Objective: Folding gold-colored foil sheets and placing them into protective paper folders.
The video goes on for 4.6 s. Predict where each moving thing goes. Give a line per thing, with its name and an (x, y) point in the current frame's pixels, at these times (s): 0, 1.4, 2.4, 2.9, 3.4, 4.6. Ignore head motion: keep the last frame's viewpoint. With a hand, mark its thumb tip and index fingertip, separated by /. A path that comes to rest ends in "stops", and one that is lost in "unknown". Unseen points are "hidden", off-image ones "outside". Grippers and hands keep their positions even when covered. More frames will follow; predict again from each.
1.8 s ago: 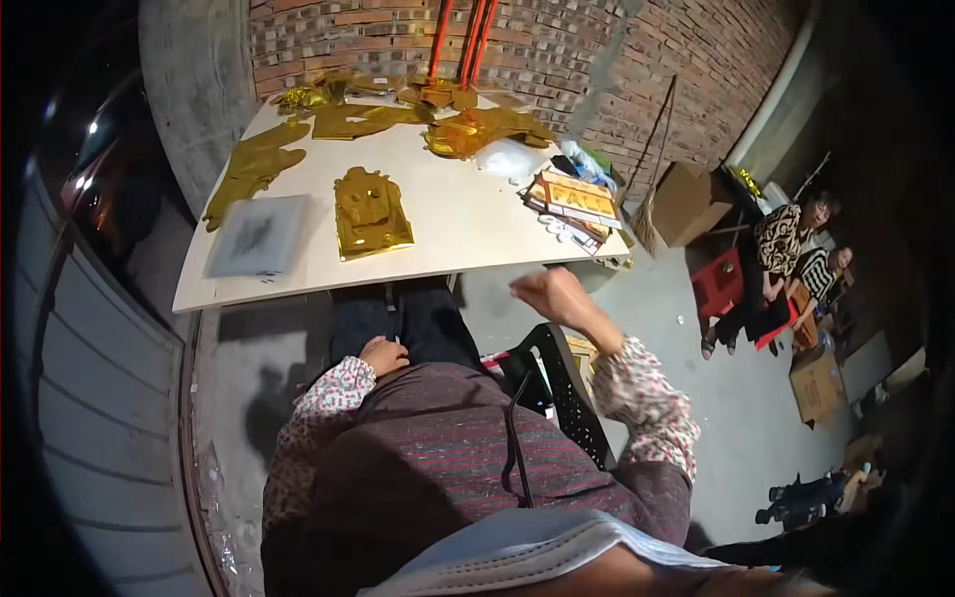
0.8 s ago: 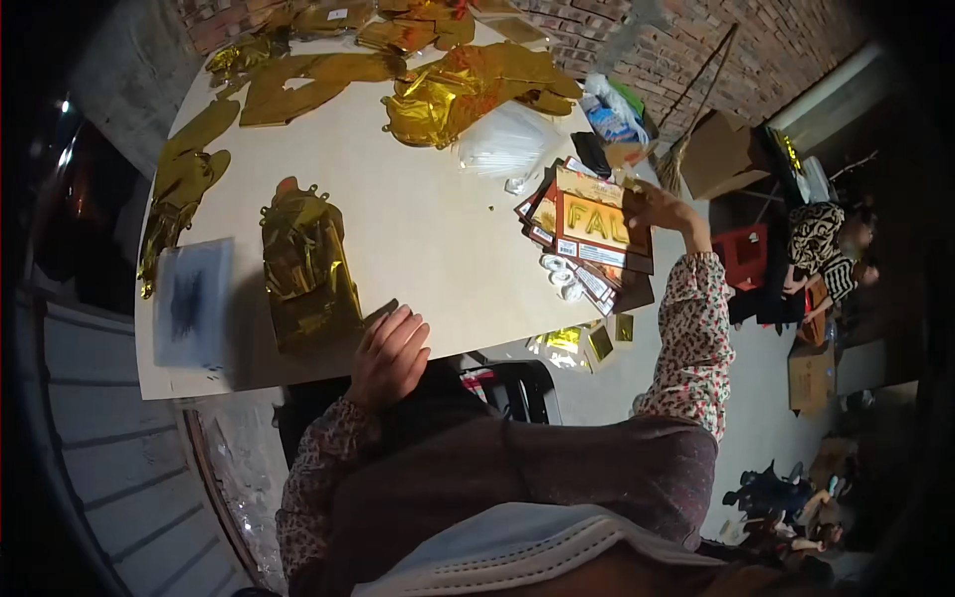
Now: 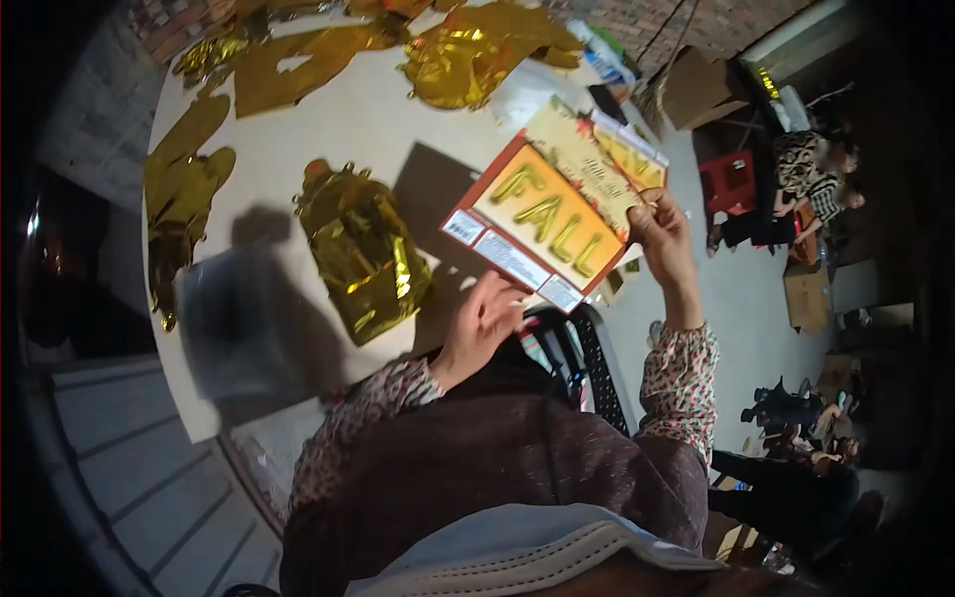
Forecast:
FALL printed card with gray back: (549, 206) (515, 238) (511, 230) (511, 230) (509, 233) (532, 220)
left hand: (513, 316)/(513, 287) (518, 304)/(512, 262) (522, 298)/(514, 256) (523, 296)/(509, 257) (493, 317)/(483, 281) (375, 338)/(369, 321)
right hand: (640, 215)/(642, 208) (555, 184)/(561, 162) (540, 199)/(533, 193) (501, 226)/(501, 219) (492, 229)/(484, 231) (449, 282)/(448, 260)

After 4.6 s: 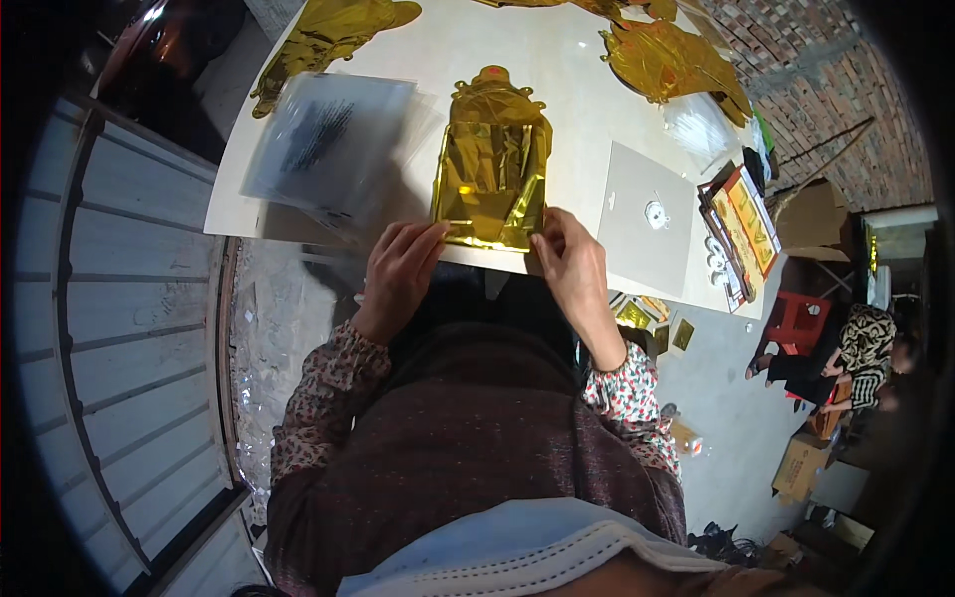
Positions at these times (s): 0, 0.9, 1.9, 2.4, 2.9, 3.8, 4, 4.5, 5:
folded gold foil balloon stack: (492, 164) (489, 182) (497, 190) (493, 193) (495, 224) (495, 231) stops
left hand: (438, 245)/(444, 223) (430, 259)/(444, 281) (443, 254)/(463, 275) (503, 268)/(514, 281) (492, 293)/(504, 300) (501, 311)/(506, 312) stops
right hand: (539, 234)/(549, 214) (532, 285)/(536, 271) (531, 276)/(520, 259) (524, 289)/(515, 270) (541, 291)/(530, 298) (518, 302)/(516, 300) (523, 299)/(532, 302) (533, 300)/(526, 307) (530, 297)/(542, 291)

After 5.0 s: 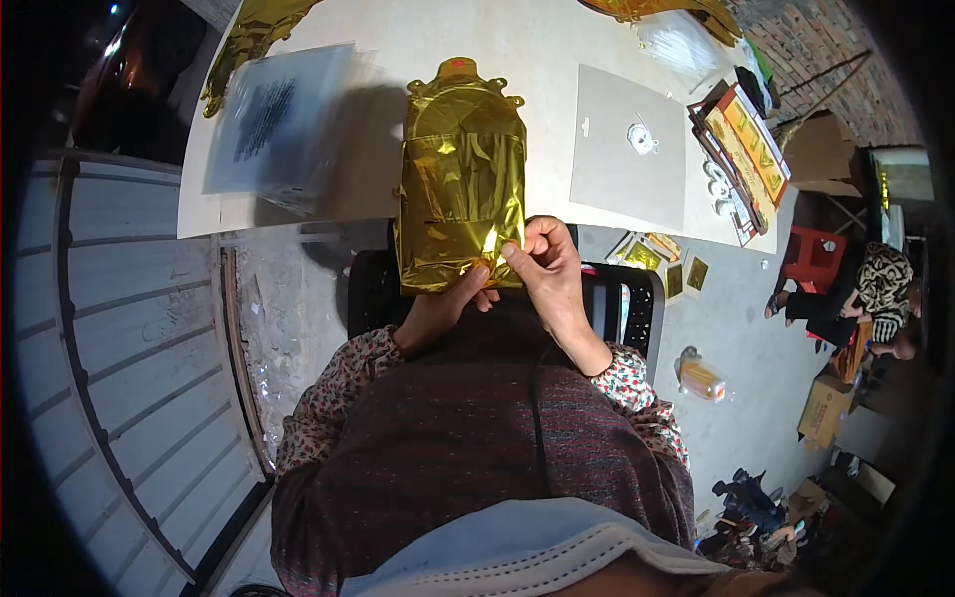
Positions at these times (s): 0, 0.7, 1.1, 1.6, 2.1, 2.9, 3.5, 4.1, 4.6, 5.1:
folded gold foil balloon stack: (463, 181) (484, 183) (486, 187) (487, 184) (490, 183) (490, 190) (480, 178) (473, 135) stops
left hand: (482, 269)/(490, 268) (421, 257)/(455, 258) (432, 244)/(449, 257) (444, 244)/(445, 238) (454, 247)/(441, 195) (444, 232)/(450, 230) (431, 197)/(408, 166) (427, 151)/(419, 128) (438, 162)/(449, 122) (464, 157)/(471, 110)
right hand: (508, 245)/(521, 236) (527, 246)/(528, 250) (535, 248)/(531, 244) (529, 246)/(538, 259) (541, 245)/(532, 240) (540, 254)/(537, 255) (532, 237)/(538, 249) (511, 181)/(515, 200) (516, 188)/(520, 205) (512, 191)/(512, 206)

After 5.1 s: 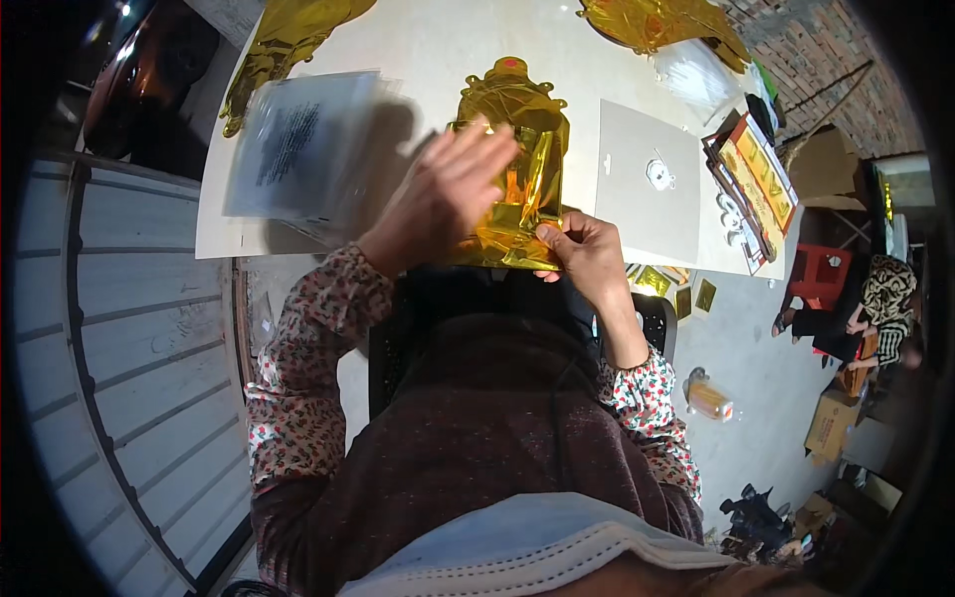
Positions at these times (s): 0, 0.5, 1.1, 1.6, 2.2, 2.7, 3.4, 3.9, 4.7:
left hand: (494, 190)/(502, 143) (532, 241)/(546, 179) (518, 247)/(530, 189) (525, 248)/(544, 185) (526, 246)/(542, 181) (523, 238)/(539, 173) (525, 280)/(536, 245) (524, 277)/(535, 257) (536, 270)/(546, 254)
right hand: (539, 224)/(538, 237) (538, 230)/(537, 240) (553, 211)/(546, 175) (580, 177)/(567, 163) (559, 258)/(544, 235) (545, 255)/(533, 273) (545, 247)/(546, 254) (553, 265)/(537, 233) (552, 182)/(552, 139)

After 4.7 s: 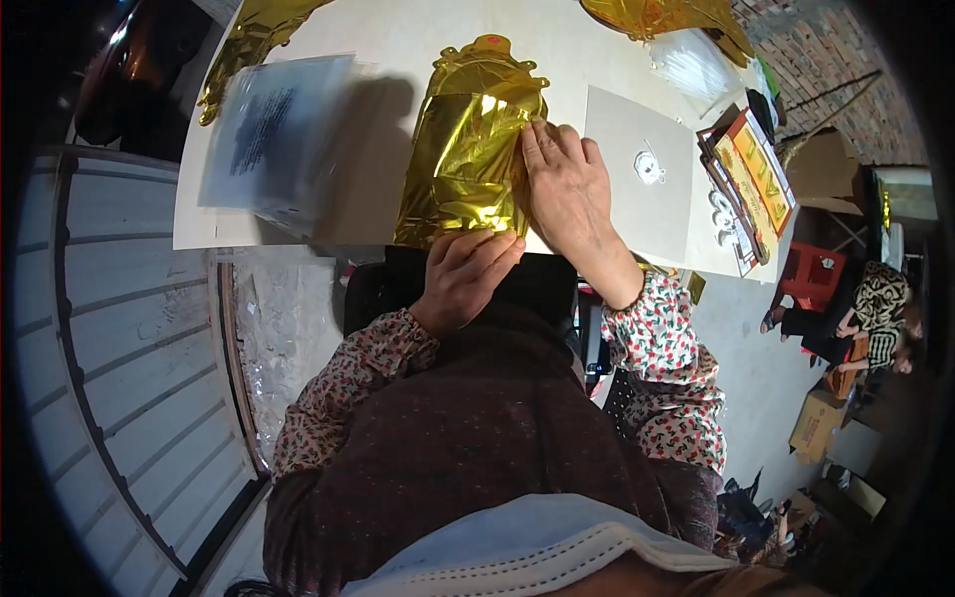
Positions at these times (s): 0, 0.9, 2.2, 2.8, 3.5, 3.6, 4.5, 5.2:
left hand: (511, 261)/(521, 245) (512, 275)/(523, 244) (429, 187)/(434, 142) (435, 200)/(433, 104) (417, 256)/(412, 196) (406, 258)/(401, 204) (457, 258)/(481, 264) (478, 291)/(481, 276)
right hand: (531, 168)/(532, 123) (508, 134)/(514, 104) unknown

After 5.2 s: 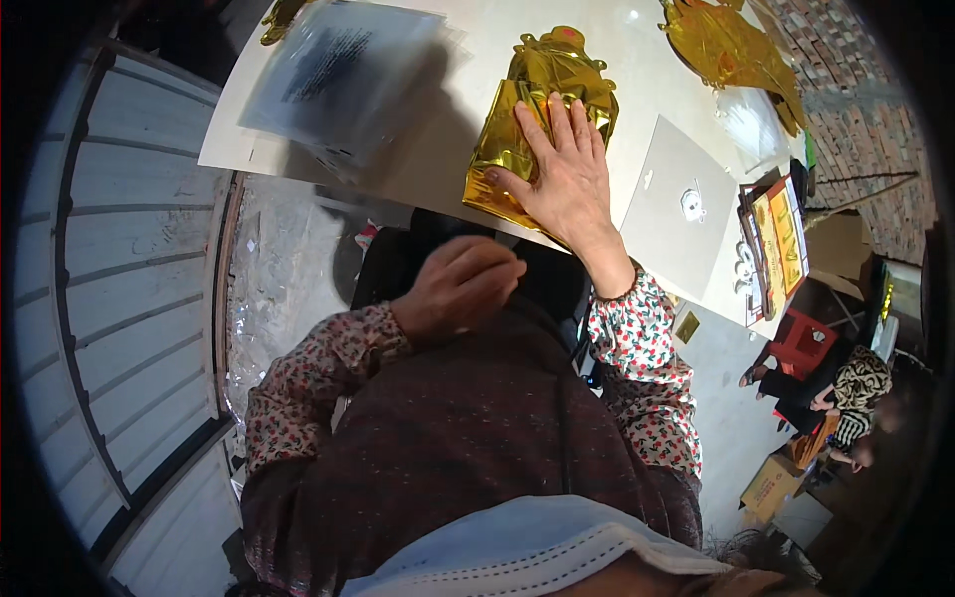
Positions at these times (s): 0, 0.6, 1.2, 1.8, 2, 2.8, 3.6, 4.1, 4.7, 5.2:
folded gold foil balloon stack: (542, 134) (535, 136) (542, 138) (545, 133) (547, 138) (547, 138) (546, 161) (510, 216) (520, 234) (524, 240)
left hand: (510, 280)/(517, 266) (473, 237)/(498, 212) (468, 244)/(496, 218) (468, 233)/(496, 213) (472, 226)/(495, 213) (468, 218)/(481, 204) (461, 210)/(497, 242) (481, 261)/(487, 258) (478, 233)/(485, 239) (480, 223)/(487, 218)
right hand: (495, 171)/(522, 103) (552, 190)/(580, 136) (551, 272)/(556, 240) (542, 267)/(549, 230) (551, 264)/(561, 231) (555, 249)/(566, 231) (565, 275)/(560, 254) (566, 272)/(557, 261) (566, 257)/(559, 259) (577, 255)/(582, 255)

